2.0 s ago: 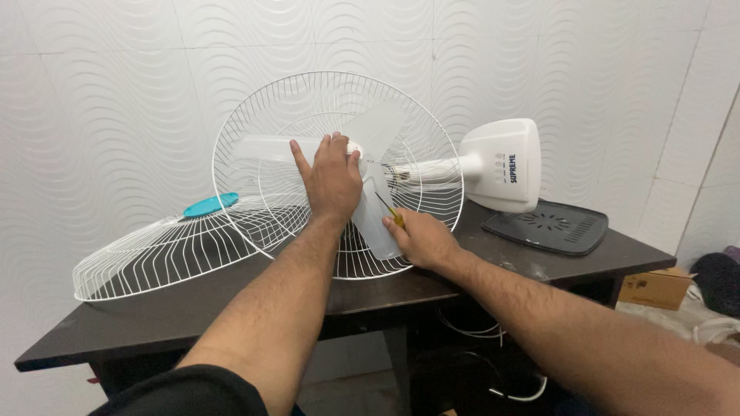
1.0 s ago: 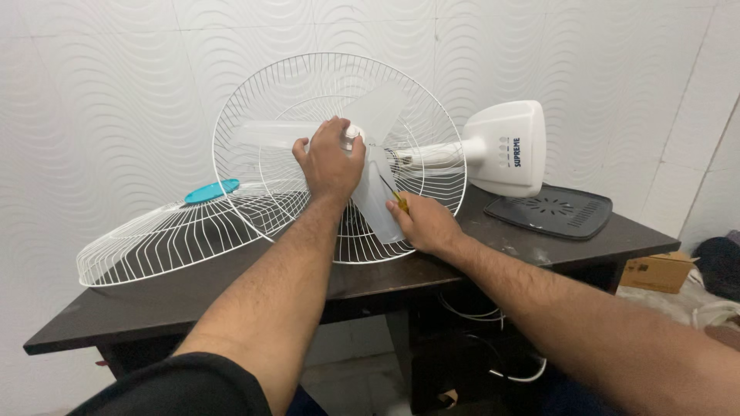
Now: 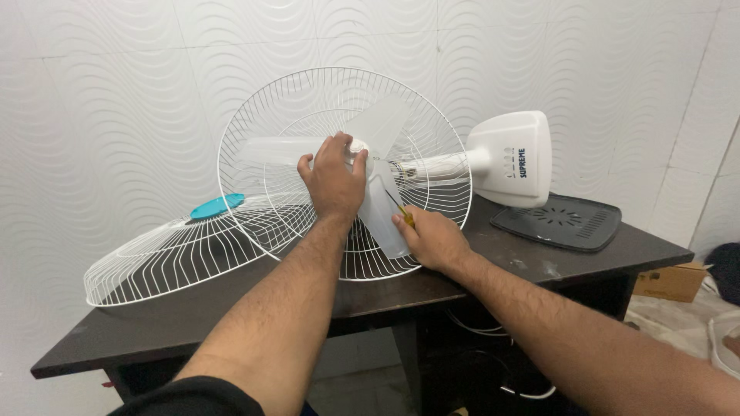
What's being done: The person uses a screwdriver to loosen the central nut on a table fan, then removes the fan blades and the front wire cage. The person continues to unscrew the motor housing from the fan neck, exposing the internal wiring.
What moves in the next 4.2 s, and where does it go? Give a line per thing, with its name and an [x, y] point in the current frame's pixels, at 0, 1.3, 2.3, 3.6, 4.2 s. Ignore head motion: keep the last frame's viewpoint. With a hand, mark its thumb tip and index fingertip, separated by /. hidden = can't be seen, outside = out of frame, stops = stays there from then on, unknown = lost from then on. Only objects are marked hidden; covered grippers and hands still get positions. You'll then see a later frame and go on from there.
yellow-handled screwdriver: [404, 213] [405, 205] [406, 207] [367, 135] [365, 131]
left hand: [361, 157]/[350, 144] [369, 151]/[351, 136] [366, 149]/[352, 133] [358, 162]/[347, 136] [367, 179]/[348, 133]
right hand: [397, 218]/[407, 229] [397, 212]/[408, 224] [397, 212]/[407, 224] [358, 149]/[368, 131] [360, 147]/[370, 133]

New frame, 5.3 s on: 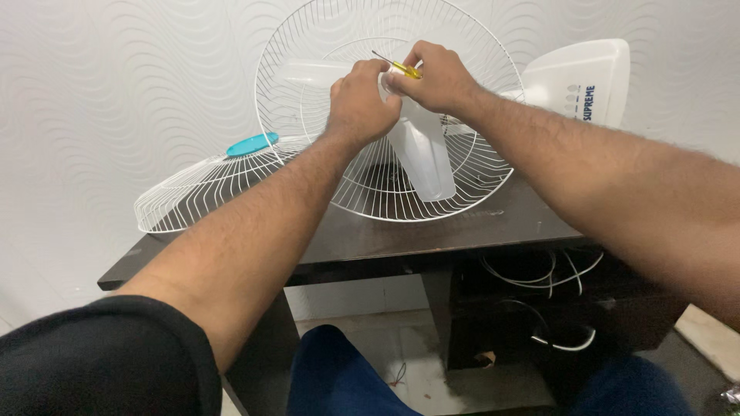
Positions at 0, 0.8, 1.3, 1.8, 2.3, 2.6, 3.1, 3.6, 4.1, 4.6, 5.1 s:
yellow-handled screwdriver: [400, 66] [447, 62] [442, 101] [445, 111] stops
white blade cap nut: [390, 79] [407, 75] stops
translucent three-blade fan propeller: [394, 96] [407, 91] stops
left hand: [393, 95]/[384, 66] [425, 85]/[396, 62] [414, 87]/[408, 58] [421, 84]/[398, 61] [413, 83]/[410, 56] [416, 82]/[396, 63] [410, 90]/[398, 41] [413, 81]/[395, 64] [413, 83]/[402, 58] [422, 79]/[389, 59] [414, 83]/[403, 59]
right hand: [393, 82]/[412, 72] [431, 72]/[443, 78] [430, 100]/[430, 121] [431, 110]/[426, 131] [431, 117]/[426, 137] [430, 118]/[426, 139] [431, 119]/[427, 141] [431, 118]/[424, 140] [431, 119]/[423, 140] [432, 117]/[425, 139] [433, 113]/[429, 132]

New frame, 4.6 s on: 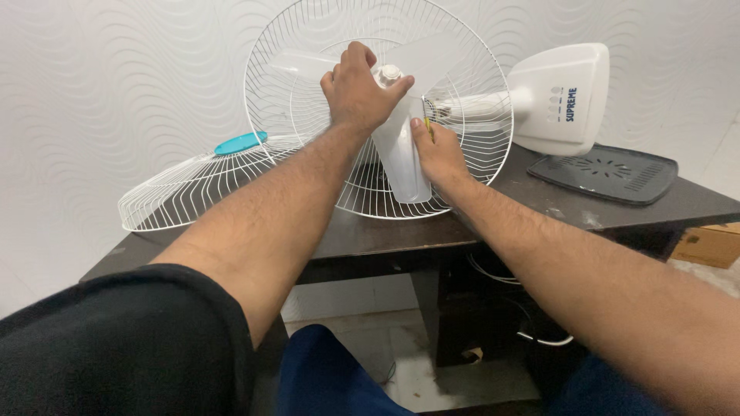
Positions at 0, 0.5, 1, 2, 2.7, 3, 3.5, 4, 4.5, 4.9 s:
yellow-handled screwdriver: [428, 124] [428, 120] [423, 82] [419, 84] [409, 68] [420, 76] [428, 95] [431, 96] [431, 95] [435, 100]
white blade cap nut: [390, 75] [389, 75] [389, 77] [390, 72] [391, 72] [385, 60] [199, 87] [248, 163] hidden hidden
left hand: [405, 83]/[373, 63] [398, 87]/[387, 63] [396, 84]/[377, 50] [394, 90]/[395, 60] [403, 99]/[384, 64] [399, 85]/[380, 51] [216, 98]/[180, 80] [246, 150]/[235, 147] [224, 135]/[219, 136] [234, 28]/[234, 36]
right hand: [415, 120]/[409, 142] [416, 116]/[413, 135] [411, 96]/[421, 106] [410, 97]/[422, 103] [397, 84]/[395, 63] [408, 85]/[414, 82] [417, 104]/[423, 106] [418, 102]/[423, 105] [419, 101]/[424, 105] [422, 104]/[425, 120]

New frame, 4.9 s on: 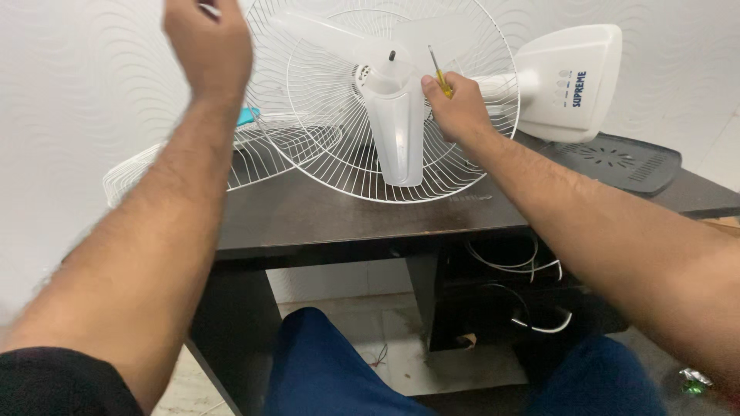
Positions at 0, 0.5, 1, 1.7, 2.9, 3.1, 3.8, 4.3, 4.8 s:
yellow-handled screwdriver: [441, 76] [429, 85] [427, 86] [435, 102] hidden hidden [476, 62] [459, 63] [431, 102]
left hand: outside [370, 74]/[369, 82] [376, 74]/[370, 71] [379, 71]/[377, 74] [376, 58]/[379, 62] [380, 64]/[381, 65] [394, 96]/[376, 115] [368, 83]/[341, 80] [380, 72]/[376, 84]
right hand: [426, 80]/[429, 98] [413, 95]/[414, 108] [411, 100]/[409, 106] [448, 82]/[427, 114] [417, 132]/[421, 113] [417, 131]/[423, 118] [478, 70]/[469, 80] [457, 68]/[449, 84] [410, 105]/[413, 123]

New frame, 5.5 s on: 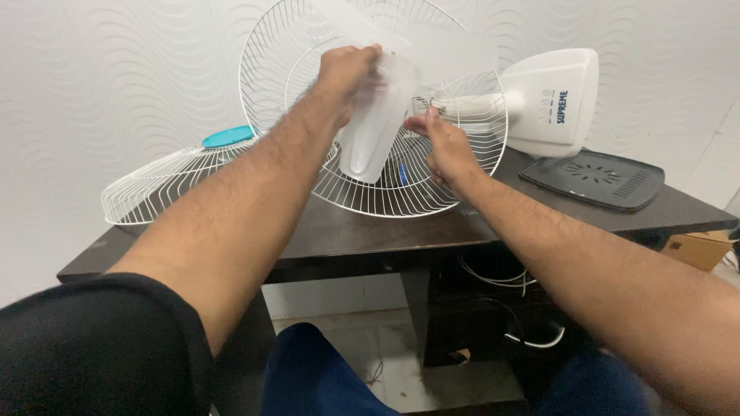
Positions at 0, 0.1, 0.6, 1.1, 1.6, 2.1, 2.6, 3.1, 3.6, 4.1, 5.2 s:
yellow-handled screwdriver: [437, 105] [439, 102] [452, 89] [676, 42] [632, 128] [597, 197] [527, 184] [429, 132] [406, 145] [406, 153] [400, 155]
translucent three-blade fan propeller: [391, 69] [392, 75] [400, 47] [610, 58] [738, 175] [539, 195] [508, 187] [492, 178] stops
white guard lock nut: hidden hidden hidden [386, 100] [386, 100] [386, 100] [386, 100] [375, 107] [369, 104] [373, 104] [374, 96]
left hand: [375, 48]/[377, 63] [378, 57]/[381, 71] [387, 24]/[390, 38] [464, 58]/[457, 68] [489, 211]/[467, 177] [480, 187]/[472, 177] [463, 169]/[453, 163] [376, 114]/[363, 84] [375, 119]/[367, 88] [377, 122]/[368, 92] [379, 115]/[375, 81]
right hand: [433, 110]/[410, 124] [432, 111]/[411, 124] [428, 81]/[420, 99] [651, 37]/[647, 36] outside [573, 209]/[567, 220] [507, 196]/[525, 217] [416, 139]/[409, 139] [404, 156]/[400, 155] [403, 160]/[401, 153] [398, 163]/[399, 150]

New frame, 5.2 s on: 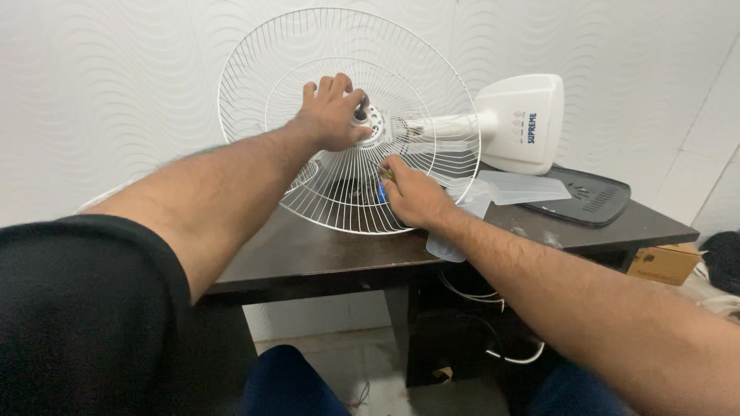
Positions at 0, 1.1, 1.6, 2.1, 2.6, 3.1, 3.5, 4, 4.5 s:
yellow-handled screwdriver: [386, 173] [384, 173] [384, 173] [384, 175] [385, 173] [388, 175] [388, 176] [388, 176] [414, 143]
left hand: [366, 135]/[361, 103] [373, 123]/[356, 95] [355, 136]/[354, 104] [374, 136]/[343, 102] [380, 127]/[344, 109] [357, 136]/[355, 104] [360, 137]/[357, 105] [369, 140]/[345, 102] [375, 136]/[347, 102]
right hand: [385, 181]/[385, 168] [384, 182]/[383, 167] [385, 183]/[385, 169] [385, 184]/[385, 170] [385, 183]/[385, 169] [389, 185]/[389, 169] [389, 186]/[389, 171] [387, 186]/[387, 171] [401, 149]/[408, 148]

